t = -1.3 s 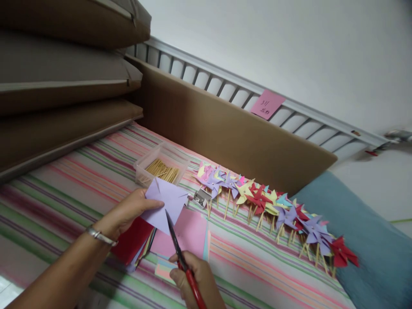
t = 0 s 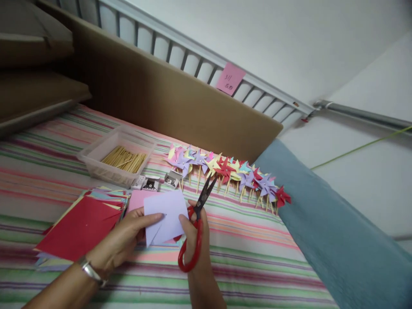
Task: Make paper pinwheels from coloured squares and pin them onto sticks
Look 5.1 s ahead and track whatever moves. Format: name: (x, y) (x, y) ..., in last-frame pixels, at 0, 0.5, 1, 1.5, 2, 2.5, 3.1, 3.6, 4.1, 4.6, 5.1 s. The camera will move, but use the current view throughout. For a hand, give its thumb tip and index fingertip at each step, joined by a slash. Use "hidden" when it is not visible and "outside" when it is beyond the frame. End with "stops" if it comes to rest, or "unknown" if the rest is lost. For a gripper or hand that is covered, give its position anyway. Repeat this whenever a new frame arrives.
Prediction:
lavender paper square: (166, 215) (133, 191) (119, 191) (120, 192) (120, 193) (119, 193) (135, 205) (164, 221) (142, 194) (122, 191) (125, 192)
red-handled scissors: (197, 220) (171, 236) (155, 248) (156, 249) (155, 249) (154, 249) (193, 227) (197, 221) (180, 229) (157, 248) (158, 248)
left hand: (166, 214)/(170, 211) (136, 191)/(138, 188) (122, 191)/(126, 188) (123, 193)/(126, 188) (123, 194)/(127, 190) (122, 194)/(127, 189) (135, 208)/(140, 204) (164, 219)/(167, 219) (143, 194)/(146, 190) (123, 190)/(126, 187) (127, 192)/(130, 189)
right hand: (182, 214)/(188, 203) (153, 234)/(155, 221) (139, 256)/(139, 250) (138, 257)/(139, 251) (135, 257)/(137, 253) (135, 255)/(137, 255) (177, 228)/(179, 212) (182, 222)/(184, 207) (163, 226)/(166, 213) (138, 259)/(139, 244) (138, 257)/(139, 244)

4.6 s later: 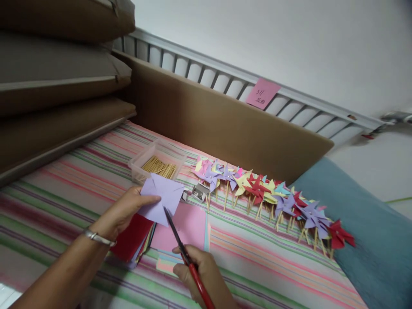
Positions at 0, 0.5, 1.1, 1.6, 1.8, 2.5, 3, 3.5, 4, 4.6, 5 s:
lavender paper square: (161, 198) (164, 200) (164, 200) (171, 221) (181, 247) (202, 229) (168, 198) (152, 199) stops
red-handled scissors: (189, 262) (190, 262) (189, 261) (221, 248) (213, 247) (230, 242) (203, 248) (180, 259) (182, 260) (181, 261) (186, 268)
left hand: (163, 198)/(163, 195) (166, 200)/(167, 197) (166, 200)/(167, 197) (172, 221)/(174, 218) (184, 246)/(185, 244) (191, 219)/(195, 215) (173, 198)/(172, 191) (154, 199)/(158, 194) (157, 203)/(161, 199) stops
right hand: (172, 269)/(171, 253) (173, 267)/(171, 254) (173, 266)/(171, 256) (203, 245)/(206, 222) (197, 249)/(199, 226) (219, 232)/(224, 222) (189, 239)/(188, 226) (167, 268)/(165, 259) (167, 269)/(165, 257) (166, 270)/(164, 260) (178, 278)/(174, 271)

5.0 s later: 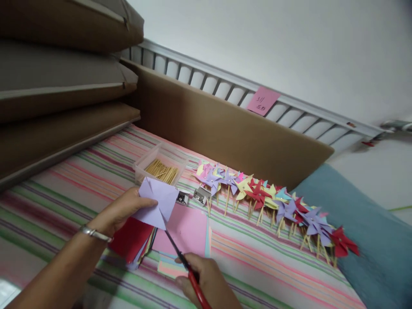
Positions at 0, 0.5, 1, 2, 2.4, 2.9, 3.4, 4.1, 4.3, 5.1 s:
lavender paper square: (157, 202) (149, 239) (170, 284) (225, 230) (205, 229) (198, 232) (215, 225) (186, 203) (187, 205) (190, 208)
red-handled scissors: (189, 270) (213, 268) stops
left hand: (161, 203)/(162, 199) (153, 243)/(154, 237) (180, 294)/(172, 279) (223, 229)/(220, 224) (208, 225)/(204, 220) (198, 227)/(195, 231) (196, 207)/(210, 229) (180, 202)/(183, 196) (180, 203)/(185, 197) (184, 206)/(187, 201)
right hand: (180, 279)/(176, 273) (217, 277)/(208, 248) (208, 275)/(200, 241) (251, 233)/(239, 218) (219, 224)/(214, 219) (211, 231)/(216, 211) (232, 242)/(224, 233) (217, 231)/(211, 222) (209, 234)/(203, 225) (201, 235)/(194, 229)

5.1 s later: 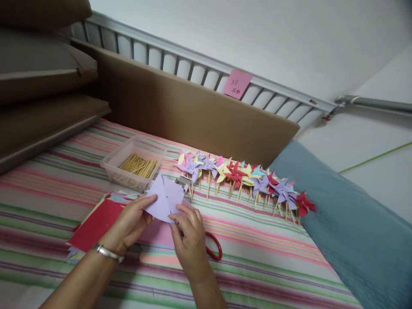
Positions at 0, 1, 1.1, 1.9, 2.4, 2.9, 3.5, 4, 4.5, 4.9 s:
lavender paper square: (165, 198) (175, 211) (174, 211) (171, 219) (173, 229) (174, 230) (184, 216) (168, 208) (162, 207) (170, 211)
left hand: (159, 197)/(163, 192) (175, 207)/(176, 207) (175, 207)/(176, 207) (172, 220)/(169, 210) (173, 228)/(175, 217) (171, 230)/(175, 219) (182, 218)/(184, 214) (170, 207)/(170, 206) (165, 206)/(164, 205) (172, 213)/(171, 213)
right hand: (177, 222)/(169, 217) (178, 215)/(179, 220) (178, 215)/(179, 221) (182, 218)/(191, 198) (177, 231)/(180, 203) (177, 230)/(180, 203) (184, 214)/(192, 199) (186, 213)/(195, 197) (172, 227)/(165, 225) (174, 220)/(171, 223)

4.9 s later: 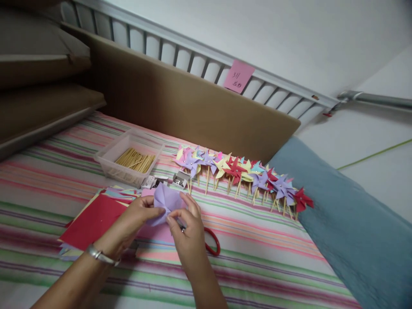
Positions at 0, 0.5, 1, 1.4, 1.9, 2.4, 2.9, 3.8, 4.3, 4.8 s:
lavender paper square: (167, 207) (168, 208) (170, 208) (172, 220) (175, 233) (176, 231) (182, 221) (166, 208) (158, 203) (164, 209)
left hand: (169, 209)/(168, 208) (169, 213)/(167, 215) (172, 214)/(169, 213) (172, 227)/(174, 228) (169, 235)/(173, 238) (166, 236)/(170, 238) (173, 216)/(173, 206) (167, 206)/(166, 204) (157, 200)/(157, 198) (168, 211)/(166, 209)
right hand: (171, 216)/(167, 219) (174, 215)/(171, 218) (175, 215)/(172, 218) (182, 217)/(191, 190) (175, 235)/(176, 202) (176, 235)/(175, 201) (181, 222)/(187, 194) (180, 210)/(188, 192) (174, 224)/(164, 216) (171, 218)/(168, 220)

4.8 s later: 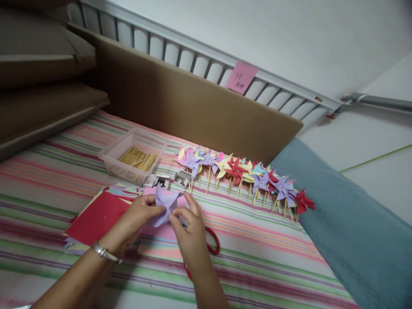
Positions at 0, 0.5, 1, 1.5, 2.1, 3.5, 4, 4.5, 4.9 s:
lavender paper square: (166, 207) (169, 210) (170, 212) (176, 223) (184, 214) (159, 202) (167, 208) (169, 210) (171, 211)
left hand: (170, 208)/(168, 207) (173, 213)/(170, 212) (173, 214)/(170, 215) (173, 228)/(173, 228) (179, 212)/(178, 199) (161, 200)/(161, 199) (171, 208)/(170, 207) (172, 212)/(171, 210) (174, 212)/(173, 211)
right hand: (172, 215)/(169, 217) (175, 215)/(172, 219) (175, 216)/(172, 219) (182, 226)/(179, 200) (188, 213)/(192, 194) (173, 219)/(164, 214) (174, 215)/(171, 218) stops

